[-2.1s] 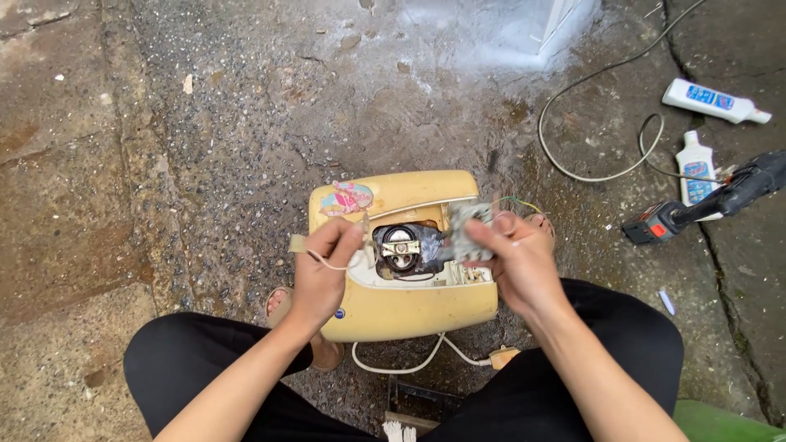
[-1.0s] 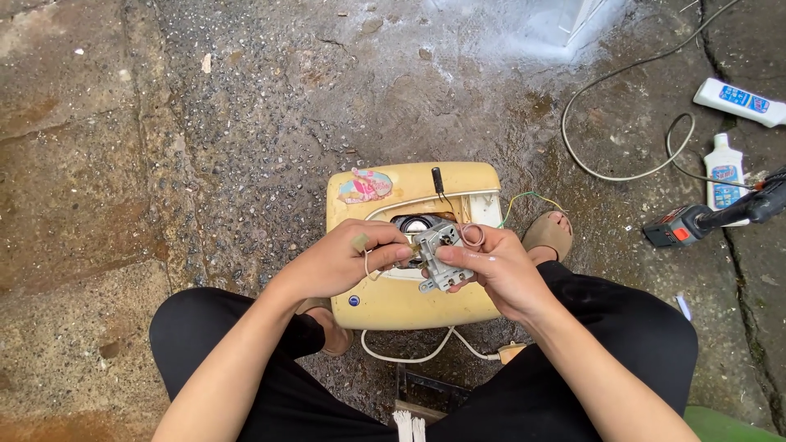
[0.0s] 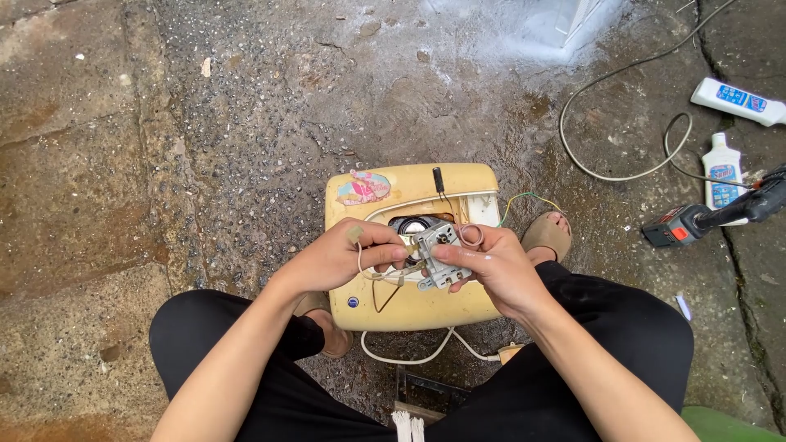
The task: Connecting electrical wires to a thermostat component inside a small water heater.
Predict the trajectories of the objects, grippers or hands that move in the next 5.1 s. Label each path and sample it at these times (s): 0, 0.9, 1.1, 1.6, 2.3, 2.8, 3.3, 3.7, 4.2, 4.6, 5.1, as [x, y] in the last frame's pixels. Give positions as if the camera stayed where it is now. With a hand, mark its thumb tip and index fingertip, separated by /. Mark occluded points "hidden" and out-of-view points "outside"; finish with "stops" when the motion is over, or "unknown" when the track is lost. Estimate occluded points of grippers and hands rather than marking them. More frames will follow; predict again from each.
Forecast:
grey metal thermostat with probe: [442, 255] [443, 266] [444, 263] [446, 234] [450, 218] [443, 219] [443, 221] [446, 212] [444, 210] [445, 210] [454, 213]
white and brown wires with connectors: [368, 273] [366, 265] [369, 264] [374, 223] [398, 198] [403, 219] [404, 222] [410, 222] [413, 224] [418, 219] [422, 226]
left hand: [400, 255]/[398, 270] [408, 264]/[404, 276] [411, 259]/[408, 271] [402, 223]/[411, 214] [390, 197]/[396, 201] [409, 215]/[414, 220] [413, 211]/[419, 221] [419, 205]/[423, 220] [417, 204]/[424, 218] [419, 202]/[428, 217] [424, 212]/[437, 221]
right hand: [439, 253]/[439, 247] [436, 262]/[440, 263] [441, 260]/[444, 262] [445, 228]/[446, 226] [450, 210]/[449, 209] [449, 213]/[447, 212] [449, 211]/[446, 212] [451, 205]/[455, 207] [445, 199]/[454, 200] [442, 199]/[452, 199] [452, 203]/[458, 201]

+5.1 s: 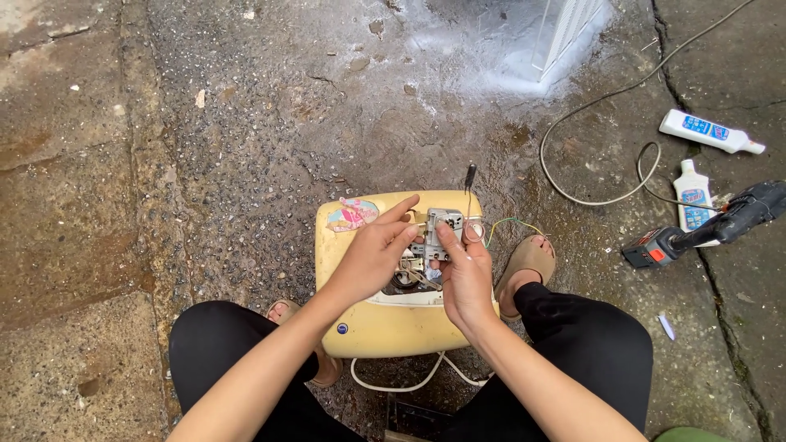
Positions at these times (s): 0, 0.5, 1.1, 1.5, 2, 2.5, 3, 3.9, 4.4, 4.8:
grey metal thermostat with probe: [442, 233] [439, 238] [439, 237] [435, 234] [427, 247] [445, 227] [461, 210] [435, 224] [440, 216] [443, 215]
white and brown wires with connectors: [411, 246] [404, 251] [404, 247] [399, 239] [400, 259] [420, 239] [427, 237] [388, 226] stops
left hand: [414, 232]/[426, 241] [406, 243]/[409, 222] [411, 243]/[404, 218] [408, 245]/[410, 214] [397, 248]/[396, 228] [412, 222]/[415, 205] [440, 285]/[439, 236] [413, 238]/[394, 235] [416, 240]/[403, 226] [420, 233]/[404, 228]
right hand: [440, 224]/[445, 222] [441, 225]/[440, 226] [443, 228]/[441, 228] [441, 224]/[436, 224] [430, 238]/[427, 240] [453, 214]/[443, 220] [474, 197]/[459, 203] [444, 220]/[438, 220] [447, 218]/[443, 213] [435, 237]/[446, 217]

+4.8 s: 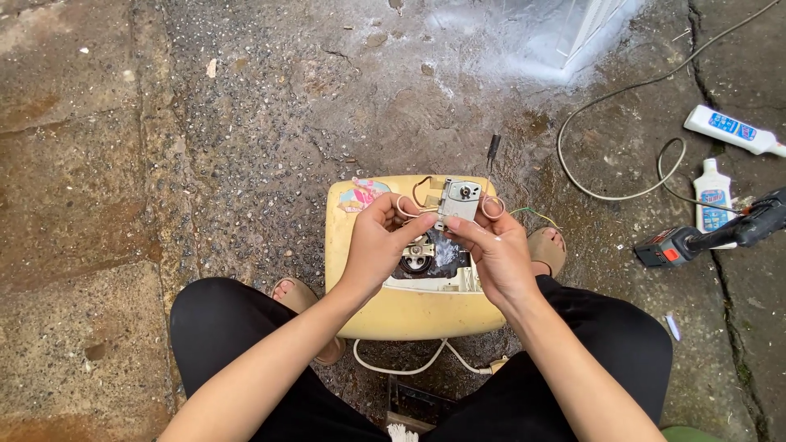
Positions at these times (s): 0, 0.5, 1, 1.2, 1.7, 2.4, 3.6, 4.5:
grey metal thermostat with probe: [459, 204] [464, 227] [467, 234] [461, 239] [469, 244] stops
white and brown wires with connectors: [408, 210] [428, 242] [409, 264] [411, 268] [425, 263] stops
left hand: [435, 221]/[418, 215] [414, 281]/[416, 258] [379, 270]/[380, 252] [392, 267]/[392, 258] [404, 267]/[405, 267] stops
right hand: [451, 225]/[463, 205] [460, 238]/[466, 230] [455, 247]/[494, 219] [455, 260]/[473, 234] [434, 277]/[433, 268] [436, 283]/[443, 261] [439, 276]/[439, 263] [437, 275]/[438, 262]

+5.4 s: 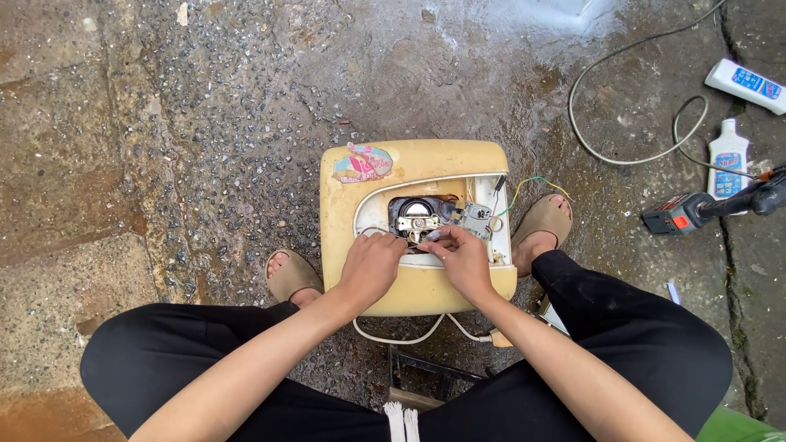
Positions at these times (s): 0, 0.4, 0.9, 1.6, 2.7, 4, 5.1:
grey metal thermostat with probe: [476, 220] [476, 220] [476, 220] [455, 227] [453, 228] [456, 228] [445, 225]
white and brown wires with connectors: [410, 243] [412, 245] [410, 244] [356, 244] [410, 215] [432, 212] [425, 216]
left hand: [404, 247]/[403, 251] [399, 243]/[399, 246] [402, 244]/[396, 246] [435, 252]/[441, 219] [424, 200]/[421, 199] [427, 221]/[432, 214] [423, 218]/[423, 219]
right hand: [422, 247]/[430, 236] [419, 246]/[432, 235] [417, 246]/[429, 238] [462, 252]/[465, 237] [456, 250]/[458, 205] [473, 247]/[461, 209] [456, 246]/[445, 206]

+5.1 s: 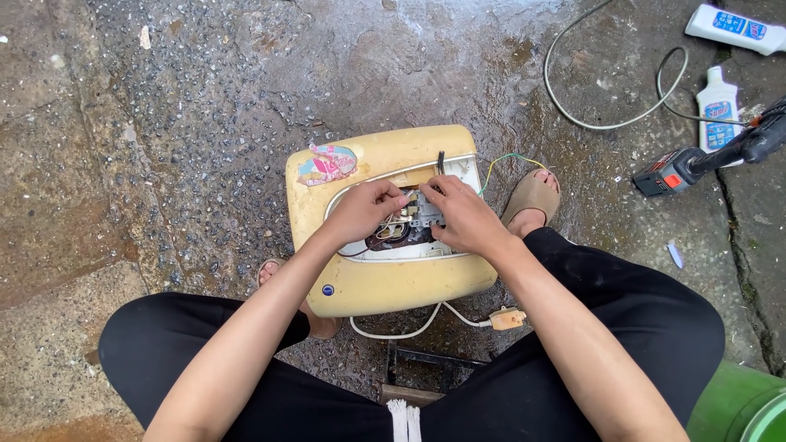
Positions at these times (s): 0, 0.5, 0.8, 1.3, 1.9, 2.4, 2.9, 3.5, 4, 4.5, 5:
grey metal thermostat with probe: [426, 210] [452, 197] [446, 208] [446, 208] [445, 207] [442, 205] [424, 180] [433, 194] [428, 208] stops
white and brown wires with connectors: [404, 203] [408, 200] [411, 201] [411, 201] [407, 202] [425, 234] stops
left hand: [399, 205]/[401, 206] [405, 200]/[406, 204] [406, 203]/[406, 205] [407, 201]/[407, 203] [402, 199]/[403, 199] [420, 225]/[443, 187] [424, 209]/[409, 164] [418, 188]/[410, 180] [413, 230]/[421, 195] [416, 224]/[414, 196] [418, 226]/[413, 198]
right hand: [438, 229]/[424, 191] [461, 221]/[445, 172] [491, 210]/[485, 156] [475, 209]/[471, 179] [473, 201]/[469, 196] [462, 202]/[461, 174] [470, 173]/[475, 153] [454, 179]/[455, 176] [445, 193]/[448, 186] [449, 196]/[452, 182] [452, 212]/[454, 183]

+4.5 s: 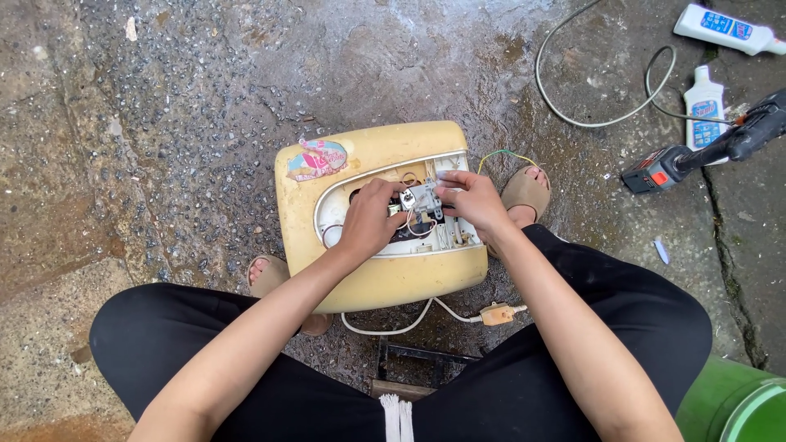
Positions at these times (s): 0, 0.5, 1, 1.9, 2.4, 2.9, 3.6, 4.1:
white and brown wires with connectors: [416, 227] [416, 227] [416, 227] [365, 234] [361, 236] [362, 235] [364, 237] [417, 230]
left hand: [407, 217]/[404, 190] [408, 220]/[404, 192] [408, 218]/[405, 191] [422, 230]/[438, 224] [414, 214]/[409, 208] [427, 218]/[427, 216] [425, 223]/[431, 222] [421, 218]/[419, 191]
right hand: [439, 190]/[442, 177] [442, 206]/[444, 177] [444, 201]/[443, 176] [439, 210]/[445, 193] [440, 209]/[445, 193] [432, 205]/[440, 195] stops

